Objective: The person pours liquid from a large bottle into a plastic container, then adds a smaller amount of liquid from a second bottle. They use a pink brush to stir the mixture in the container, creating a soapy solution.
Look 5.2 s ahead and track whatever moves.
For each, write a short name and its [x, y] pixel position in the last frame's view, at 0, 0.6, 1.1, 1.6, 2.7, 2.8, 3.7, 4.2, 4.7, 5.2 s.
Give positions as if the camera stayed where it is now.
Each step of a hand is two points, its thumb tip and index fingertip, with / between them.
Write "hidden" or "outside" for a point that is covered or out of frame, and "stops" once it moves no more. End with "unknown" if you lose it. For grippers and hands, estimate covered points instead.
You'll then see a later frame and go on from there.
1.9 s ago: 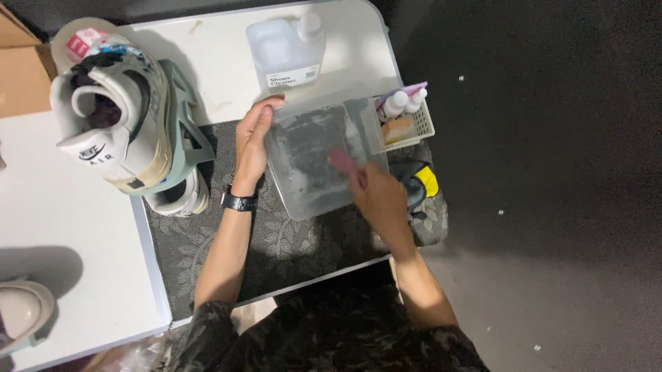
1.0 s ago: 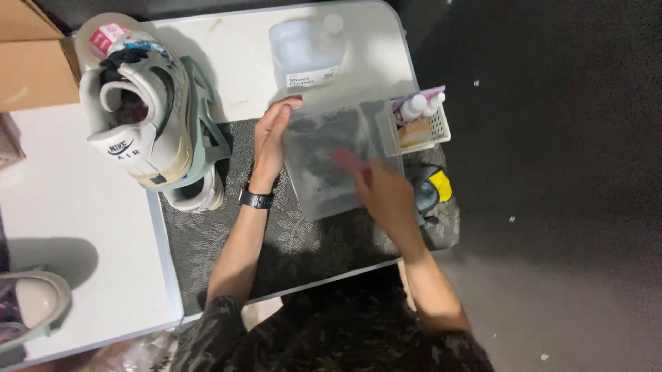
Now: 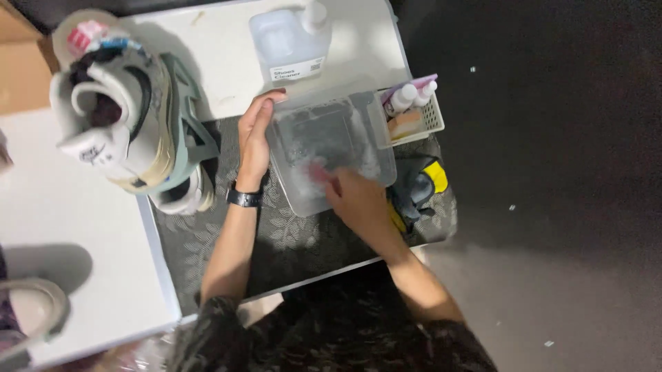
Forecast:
pink brush: [326, 180] [320, 177] [347, 180] [336, 142] [337, 163] [339, 150] [374, 165] [357, 178] [355, 184] [345, 182]
left hand: [264, 100]/[286, 93] [261, 102]/[283, 93] [264, 100]/[285, 91] [264, 97]/[285, 89] [262, 98]/[284, 90] [263, 98]/[285, 91] [271, 101]/[288, 96] [278, 104]/[292, 101] stops
right hand: [330, 180]/[341, 183] [333, 179]/[338, 181] [347, 177]/[357, 185] [339, 160]/[343, 159] [339, 149]/[342, 156] [343, 153]/[351, 159] [383, 177]/[383, 162] [373, 193]/[366, 182] [365, 197]/[357, 184] [360, 200]/[346, 199]

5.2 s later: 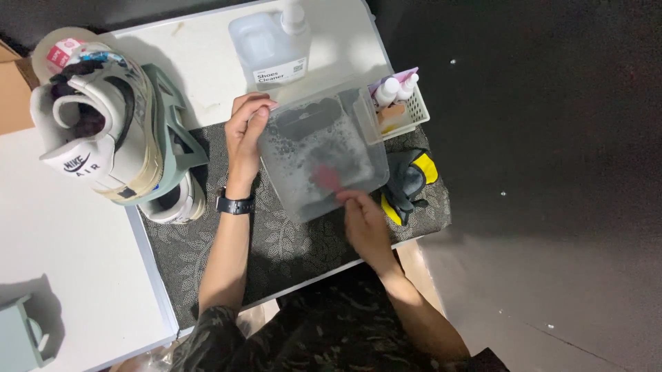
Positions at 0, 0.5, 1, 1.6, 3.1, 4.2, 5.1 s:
pink brush: [334, 185] [341, 184] [335, 186] [327, 193] [338, 181] [330, 172] [320, 161]
left hand: [266, 107]/[278, 103] [263, 108]/[276, 104] [265, 107]/[277, 105] [262, 107]/[277, 103] [264, 110]/[277, 105] [262, 109]/[277, 101] [250, 102]/[271, 92]
right hand: [350, 202]/[336, 201] [350, 199]/[339, 202] [350, 210]/[334, 212] [347, 209]/[331, 213] [354, 182]/[348, 180] [351, 166]/[347, 164] [345, 157]/[341, 157]

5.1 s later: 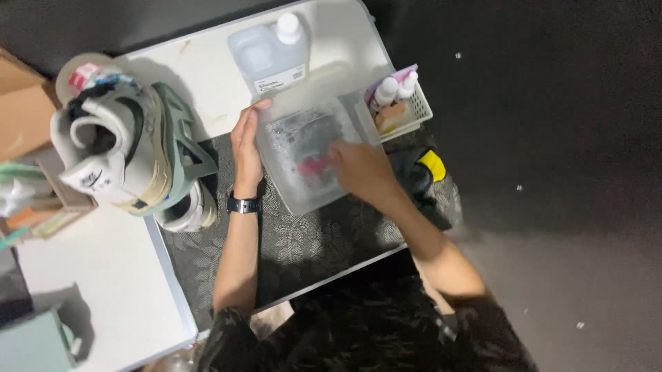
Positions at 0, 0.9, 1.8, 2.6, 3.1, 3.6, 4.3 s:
pink brush: [321, 164] [316, 161] [323, 155] [327, 170] [343, 156] [310, 155] [326, 137]
left hand: [249, 110]/[270, 100] [254, 114]/[269, 103] [251, 113]/[267, 103] [251, 105]/[266, 97] [240, 96]/[267, 93] [227, 137]/[230, 111] [270, 261]/[252, 248]
right hand: [344, 159]/[341, 159] [337, 152]/[336, 149] [345, 154]/[345, 157] [345, 163]/[345, 167] [350, 147]/[352, 150] [332, 154]/[332, 154] [354, 146]/[344, 146]

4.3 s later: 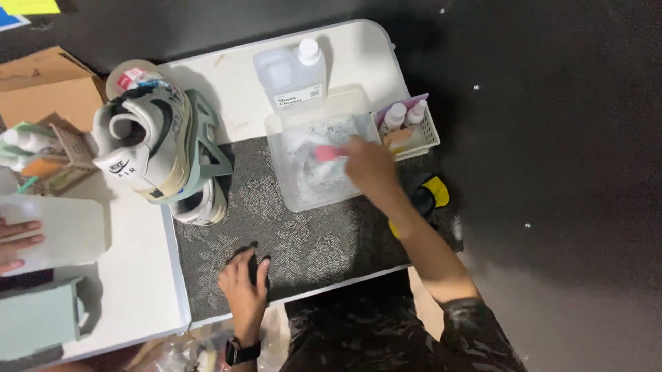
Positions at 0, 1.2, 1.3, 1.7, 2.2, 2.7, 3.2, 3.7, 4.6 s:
pink brush: [334, 152] [346, 178] [319, 175] [318, 159] [348, 160] [321, 169] [347, 154] [324, 169] [340, 154]
left hand: [267, 262]/[252, 247] [283, 273]/[250, 245] [279, 271]/[251, 246] [282, 274]/[252, 248] [287, 276]/[248, 248] [268, 268]/[247, 245] [266, 270]/[243, 249] [285, 272]/[244, 246] [280, 269]/[242, 246]
right hand: [359, 163]/[350, 162] [360, 170]/[361, 178] [335, 167]/[340, 173] [347, 164]/[343, 166] [366, 161]/[362, 173] [350, 168]/[345, 172] [359, 162]/[358, 168] [351, 171]/[348, 173] [347, 160]/[355, 166]

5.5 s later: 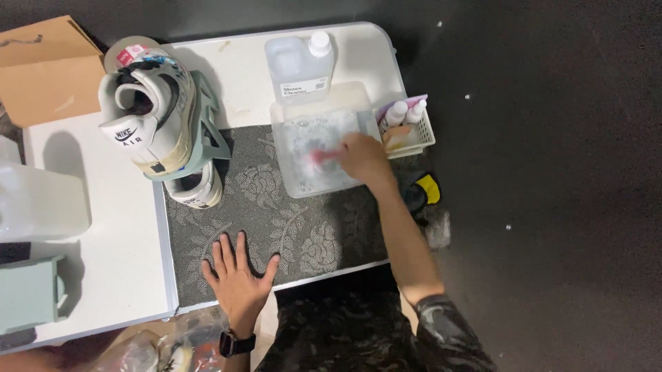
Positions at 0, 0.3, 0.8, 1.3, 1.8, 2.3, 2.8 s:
pink brush: [327, 155] [330, 160] [348, 144] [332, 164] [342, 135] [346, 173] [333, 154]
right hand: [352, 149]/[356, 158] [353, 155]/[354, 165] [372, 146]/[364, 155] [360, 164]/[354, 169] [361, 146]/[357, 156] [363, 163]/[366, 176] [352, 146]/[362, 164]

